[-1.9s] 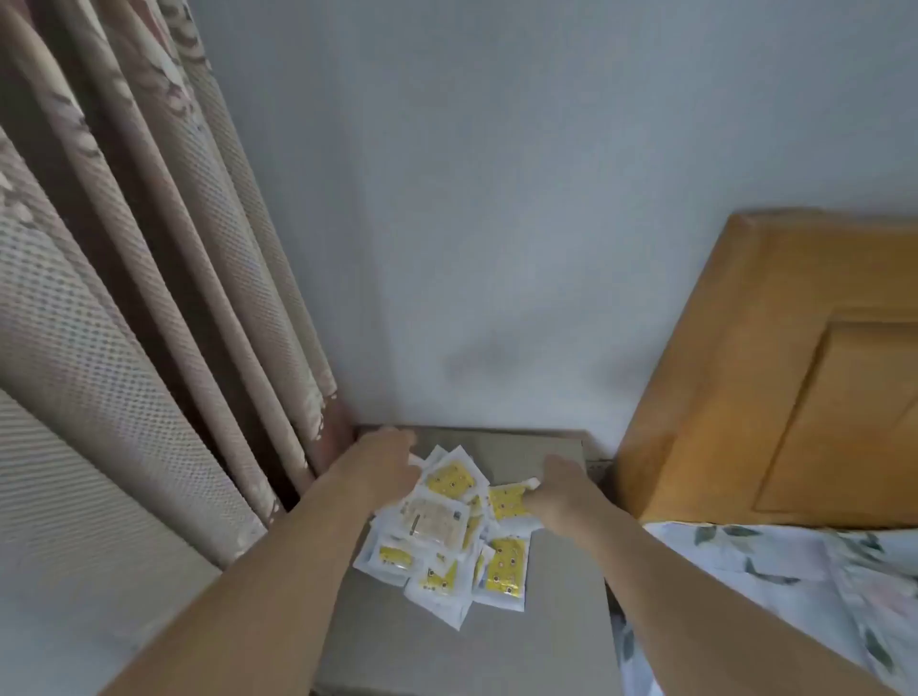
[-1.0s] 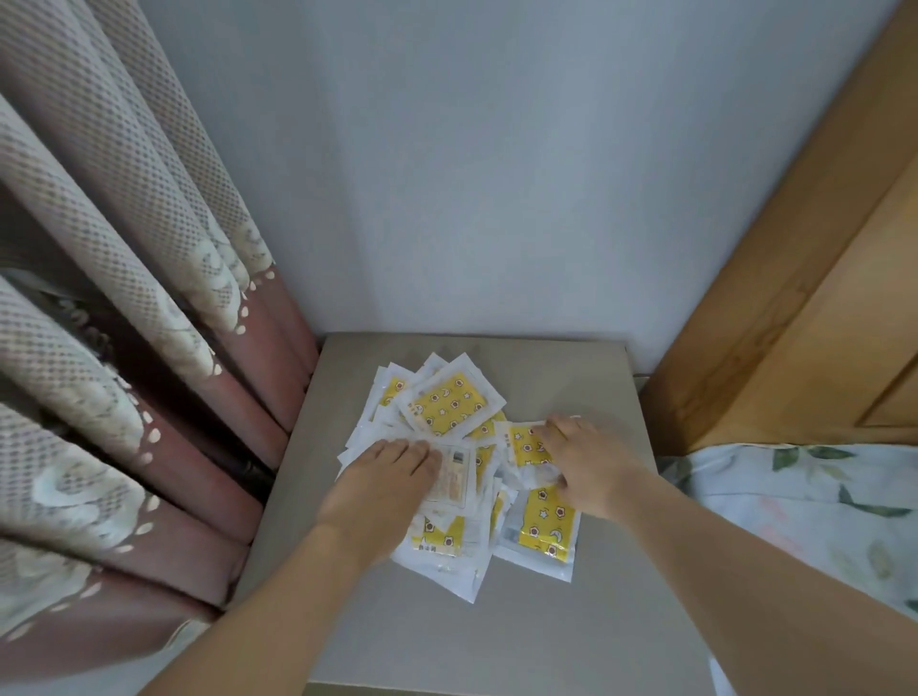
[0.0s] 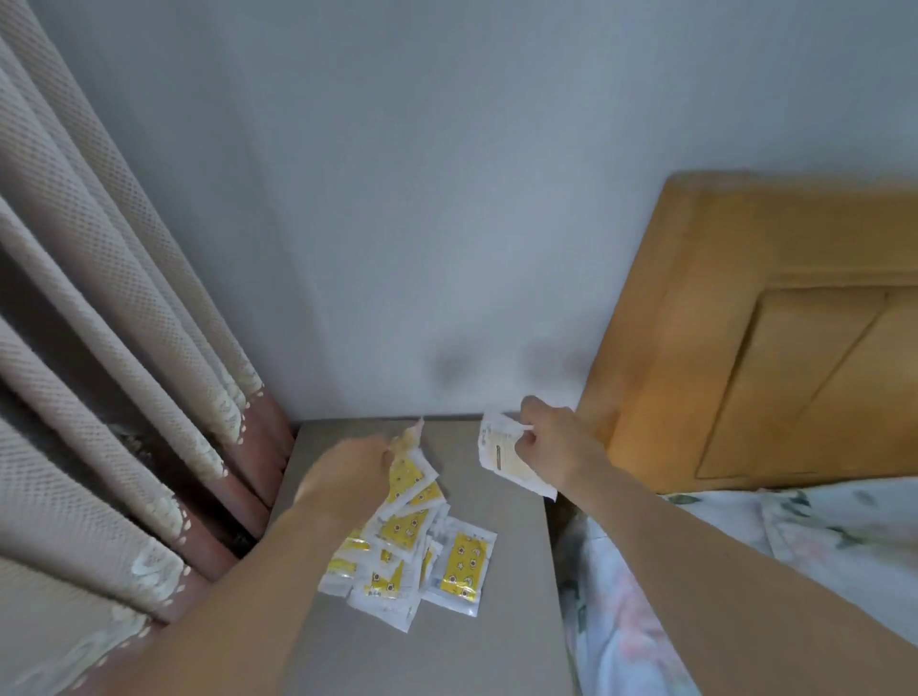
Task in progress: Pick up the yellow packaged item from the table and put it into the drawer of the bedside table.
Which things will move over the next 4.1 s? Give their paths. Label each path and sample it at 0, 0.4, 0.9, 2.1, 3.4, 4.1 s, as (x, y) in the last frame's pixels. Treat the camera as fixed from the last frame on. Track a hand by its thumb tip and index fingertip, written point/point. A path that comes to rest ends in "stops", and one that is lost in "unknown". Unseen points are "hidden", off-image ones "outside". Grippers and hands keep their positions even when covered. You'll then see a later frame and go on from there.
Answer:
yellow packet with beige printed back: (406, 443) (869, 132) hidden hidden hidden hidden
yellow packet with beige printed back: (511, 453) outside hidden hidden hidden hidden
left hand: (381, 444)/(378, 463) (689, 211)/(689, 252) unknown
right hand: (535, 428)/(528, 427) outside unknown

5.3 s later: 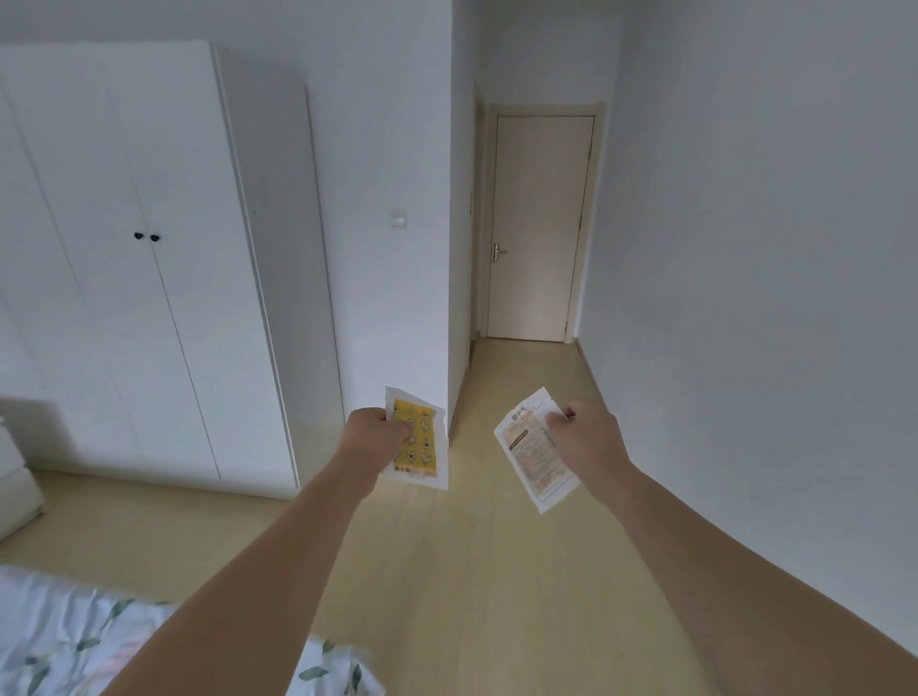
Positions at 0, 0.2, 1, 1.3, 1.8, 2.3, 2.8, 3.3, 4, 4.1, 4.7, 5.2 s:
yellow packet with beige printed back: (416, 438) (419, 392) (262, 323) (188, 314) (93, 301) outside outside outside outside stops
yellow packet with beige printed back: (538, 451) (508, 399) (316, 311) (242, 301) (138, 289) (35, 300) outside outside outside stops
left hand: (406, 425)/(412, 425) (411, 382)/(417, 381) (254, 317)/(257, 316) (180, 311)/(183, 308) (82, 299)/(84, 296) outside outside outside outside outside outside outside
right hand: (560, 418)/(565, 429) (524, 379)/(526, 390) (321, 304)/(325, 305) (250, 295)/(249, 300) (145, 284)/(142, 285) (41, 294)/(38, 295) outside outside outside outside outside outside

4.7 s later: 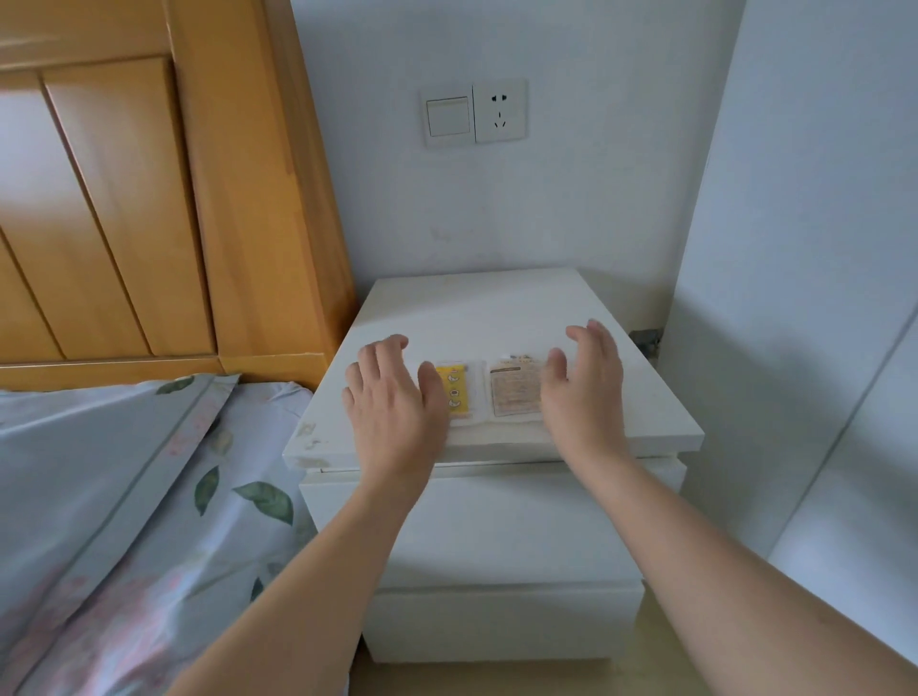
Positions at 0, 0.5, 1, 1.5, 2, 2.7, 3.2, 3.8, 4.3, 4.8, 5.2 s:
yellow packet with beige printed back: (450, 390) (450, 390) (450, 390) (450, 390) (450, 390) (450, 390) (442, 395) (444, 516) outside outside outside
yellow packet with beige printed back: (516, 387) (516, 387) (516, 387) (516, 387) (516, 387) (516, 387) (512, 393) (561, 488) outside outside outside
white drawer: (499, 528) (499, 528) (503, 578) outside outside outside stops
left hand: (425, 362)/(407, 339) (466, 524)/(460, 464) (456, 514)/(466, 504) (496, 692)/(499, 675) outside (439, 512)/(449, 506) (482, 472)/(458, 373) (427, 497)/(398, 534) (487, 660)/(467, 680) outside outside
right hand: (562, 351)/(569, 329) (532, 518)/(523, 466) (535, 508)/(539, 520) outside/(575, 686) outside (534, 521)/(529, 520) (494, 485)/(517, 374) (577, 465)/(578, 469) outside outside outside

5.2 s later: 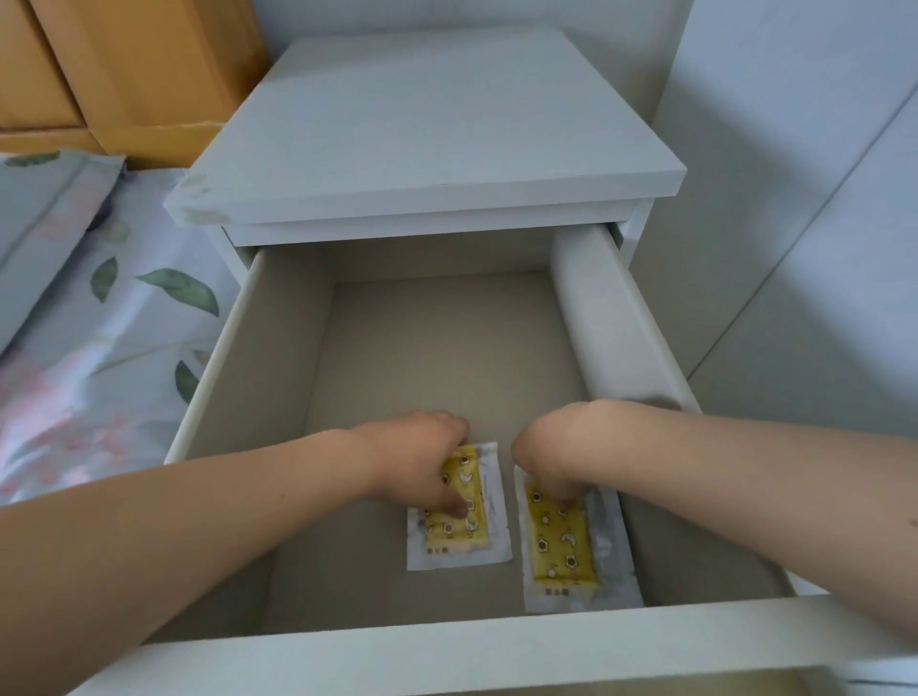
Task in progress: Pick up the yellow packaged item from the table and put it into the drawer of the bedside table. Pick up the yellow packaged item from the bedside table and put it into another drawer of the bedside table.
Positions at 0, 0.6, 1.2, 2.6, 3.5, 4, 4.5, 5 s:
yellow packet with beige printed back: (458, 504) (474, 546) hidden hidden hidden hidden hidden hidden
left hand: (470, 511)/(458, 459) (464, 491)/(457, 473) unknown

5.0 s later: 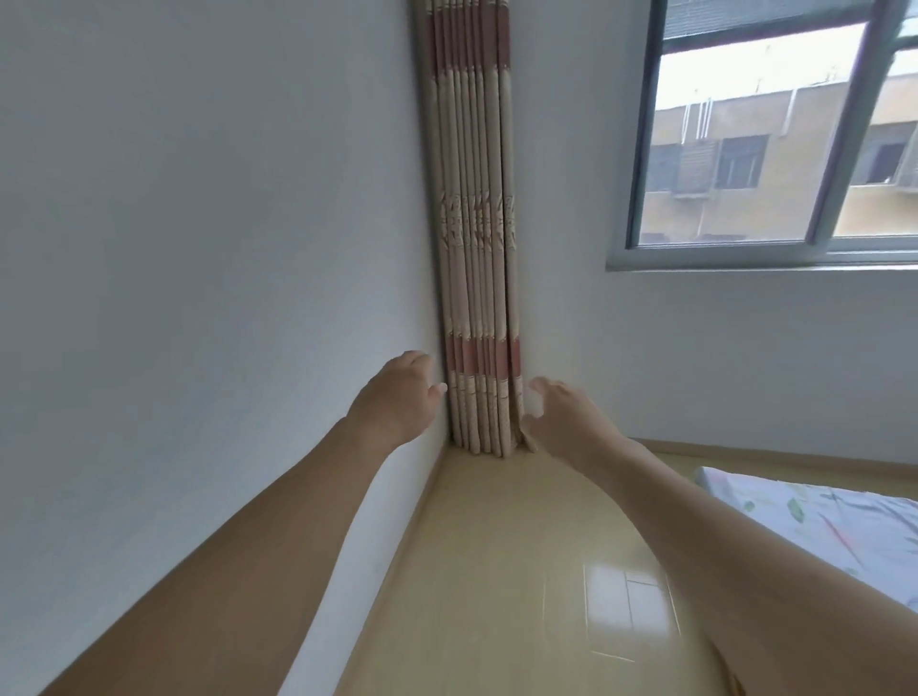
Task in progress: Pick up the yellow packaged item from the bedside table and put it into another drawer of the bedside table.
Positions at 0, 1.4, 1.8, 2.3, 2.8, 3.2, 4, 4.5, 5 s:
left hand: (439, 381)/(431, 359) (643, 234)/(642, 227) (709, 233)/(712, 226) (815, 229)/(824, 225) outside outside outside outside outside
right hand: (536, 417)/(531, 394) (672, 247)/(682, 239) (727, 247)/(740, 241) (826, 240)/(846, 236) outside outside outside outside outside

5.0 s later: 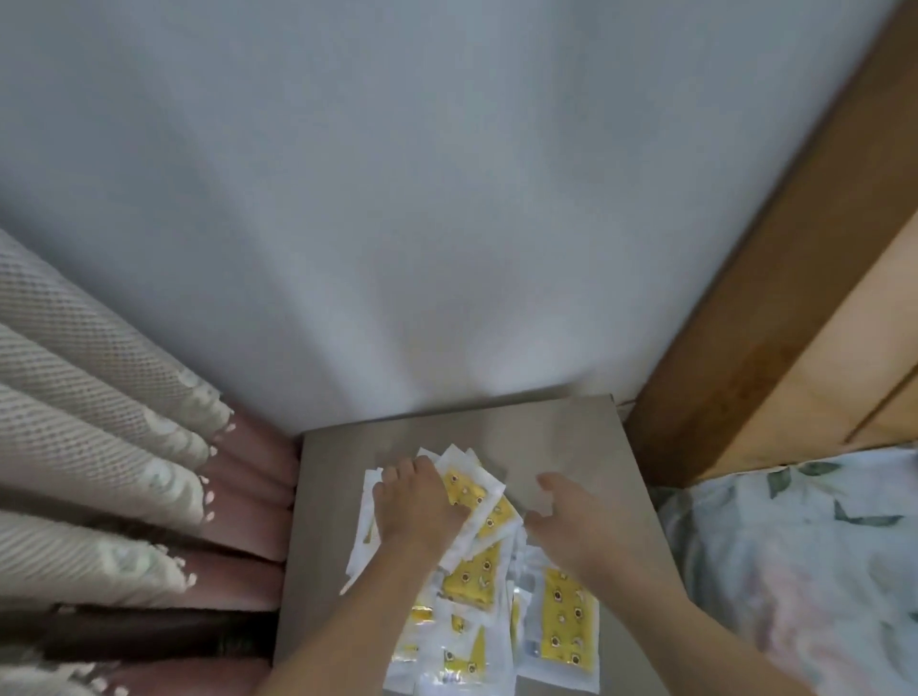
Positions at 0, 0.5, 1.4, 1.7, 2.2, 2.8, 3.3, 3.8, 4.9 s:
yellow packet with white border: (372, 524) (372, 524) (378, 495) (369, 512) (536, 369) hidden hidden hidden hidden
yellow packet with white border: (465, 497) (465, 497) (452, 494) (480, 488) (800, 418) hidden hidden hidden hidden
left hand: (464, 499)/(427, 465) (486, 511)/(439, 485) (383, 504)/(380, 493) (372, 511)/(368, 500) (500, 372)/(496, 380) unknown
right hand: (523, 504)/(538, 468) (528, 483)/(529, 456) (437, 508)/(507, 501) (477, 513)/(481, 508) (811, 428)/(804, 411) unknown

